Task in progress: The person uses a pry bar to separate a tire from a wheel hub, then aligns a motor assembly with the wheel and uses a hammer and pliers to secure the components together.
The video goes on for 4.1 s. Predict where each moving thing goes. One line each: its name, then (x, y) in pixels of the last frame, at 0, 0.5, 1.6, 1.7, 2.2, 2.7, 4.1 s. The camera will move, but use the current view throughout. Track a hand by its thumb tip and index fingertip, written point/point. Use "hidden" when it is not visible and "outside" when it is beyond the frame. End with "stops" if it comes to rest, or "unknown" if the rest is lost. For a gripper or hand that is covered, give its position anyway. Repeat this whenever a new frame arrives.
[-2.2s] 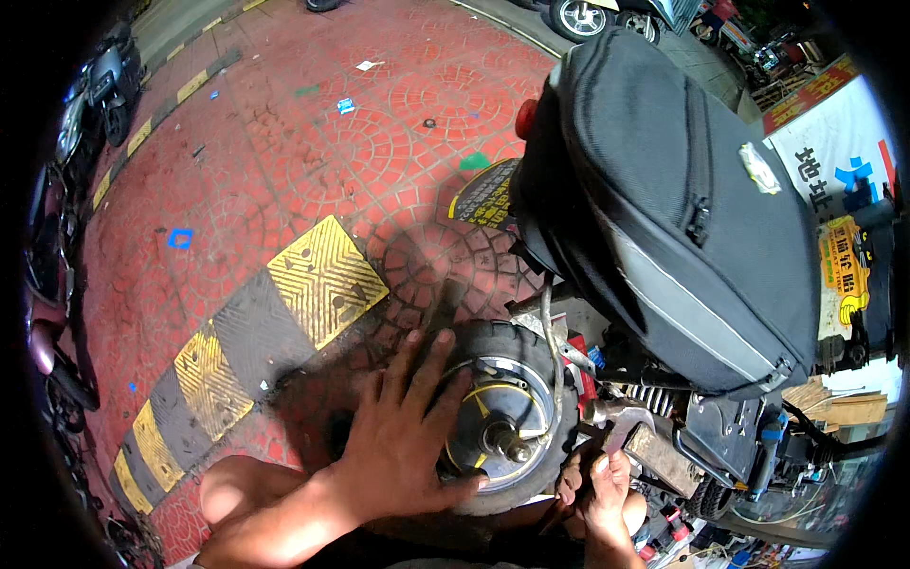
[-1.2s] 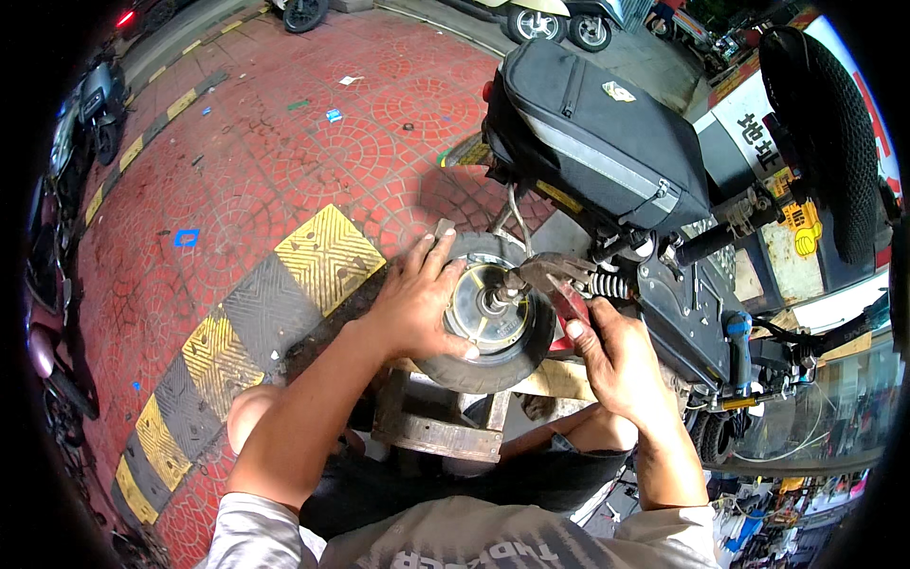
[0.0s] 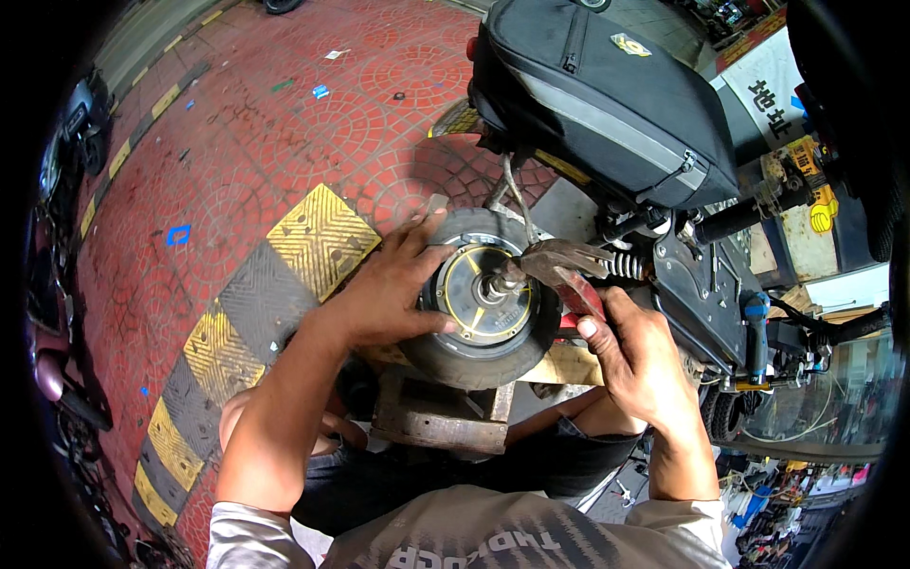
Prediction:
claw hammer with reddish handle: (579, 292) (594, 288) (607, 279) (686, 250) (693, 250) (716, 256) (713, 276)
right hand: (583, 321)/(593, 311) (594, 320)/(605, 310) (610, 312)/(628, 300) (679, 285)/(673, 257) (679, 288)/(669, 269) (690, 291)/(673, 268) (673, 297)/(668, 299)

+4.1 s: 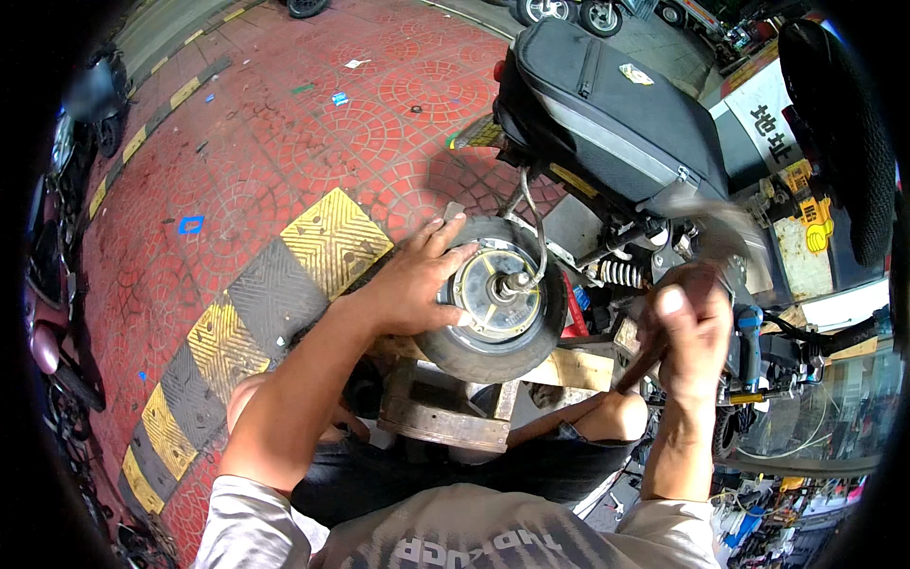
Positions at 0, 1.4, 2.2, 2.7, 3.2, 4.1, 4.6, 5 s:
claw hammer with reddish handle: (702, 273) (624, 195) (611, 227) (711, 280) (671, 460) hidden hidden hidden
small metal screw: hidden hidden hidden hidden hidden hidden (705, 305) (673, 333)
left hand: (459, 322)/(474, 245) (462, 323)/(449, 225) (460, 323)/(448, 227) (462, 323)/(472, 249) (475, 339)/(474, 248) (471, 331)/(459, 244) (475, 334)/(464, 246) (485, 341)/(474, 248)
right hand: (667, 290)/(663, 295) (610, 169)/(595, 192) (586, 191)/(553, 227) (672, 290)/(631, 298) (655, 455)/(651, 465) (697, 411)/(701, 408) (708, 310)/(711, 304) (673, 333)/(673, 329)

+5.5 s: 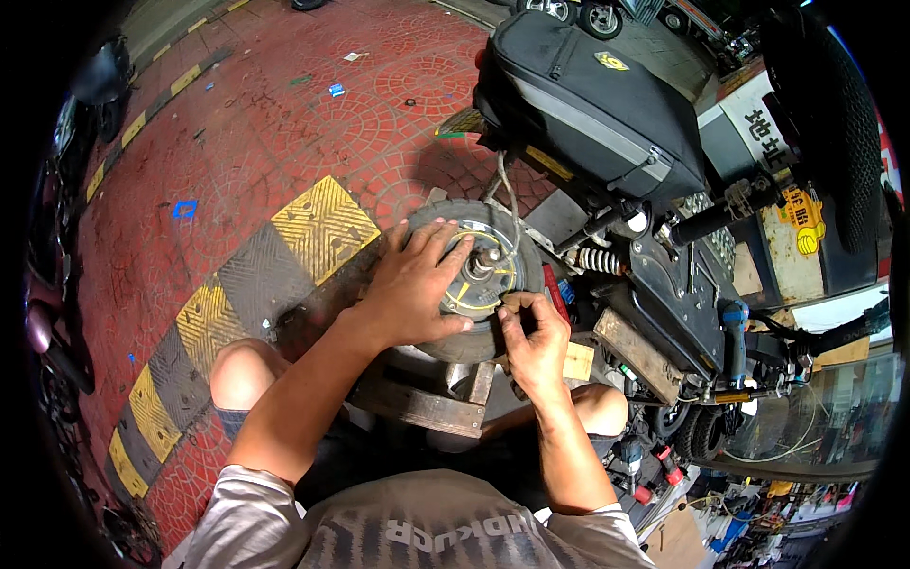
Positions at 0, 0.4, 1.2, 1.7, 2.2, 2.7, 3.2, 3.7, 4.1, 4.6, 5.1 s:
small metal screw: hidden hidden hidden (692, 307) (583, 285) (512, 273) (514, 267) (512, 272) (510, 276) hidden hidden
left hand: (464, 324)/(467, 236) (463, 324)/(470, 239) (465, 318)/(456, 238) (467, 316)/(464, 240) (471, 315)/(466, 239) (473, 315)/(468, 241) (474, 318)/(469, 238) (480, 321)/(469, 238) (476, 321)/(468, 242) (468, 302)/(466, 241) (442, 241)/(434, 219)
right hand: (506, 310)/(510, 304) (502, 313)/(508, 310) (668, 296)/(677, 290) (692, 312)/(699, 307) (590, 291)/(590, 278) (518, 279)/(517, 270) (520, 271)/(521, 263) (515, 273)/(520, 274) (514, 273)/(520, 276) (603, 275)/(603, 274) (695, 309)/(702, 314)

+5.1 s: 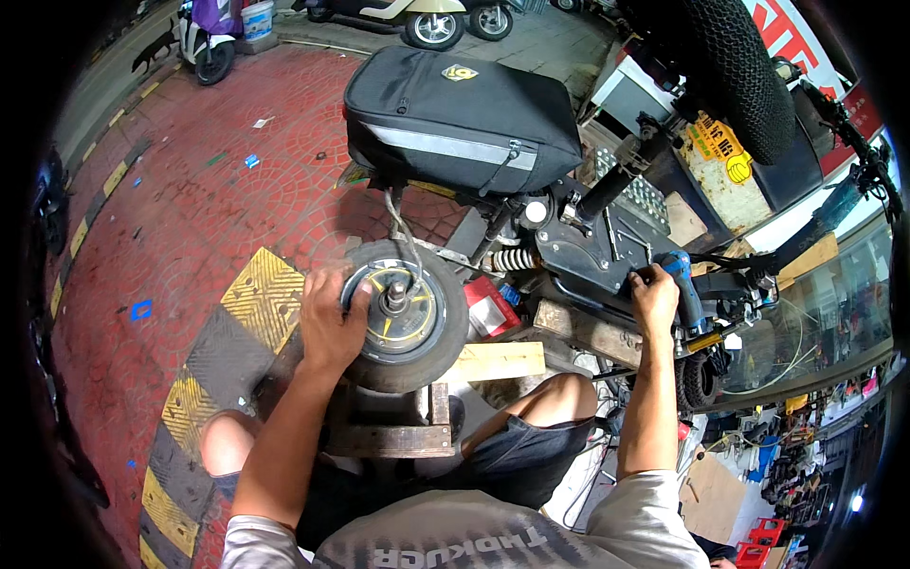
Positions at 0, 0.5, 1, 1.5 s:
small metal screw: (634, 275) (442, 261) (416, 268) (414, 273)
left hand: (362, 286)/(351, 268) (373, 294)/(359, 271) (382, 301)/(366, 276) (381, 302)/(362, 279)
right hand: (634, 274)/(643, 276) (449, 263)/(447, 263) (423, 267)/(416, 273) (426, 275)/(415, 274)

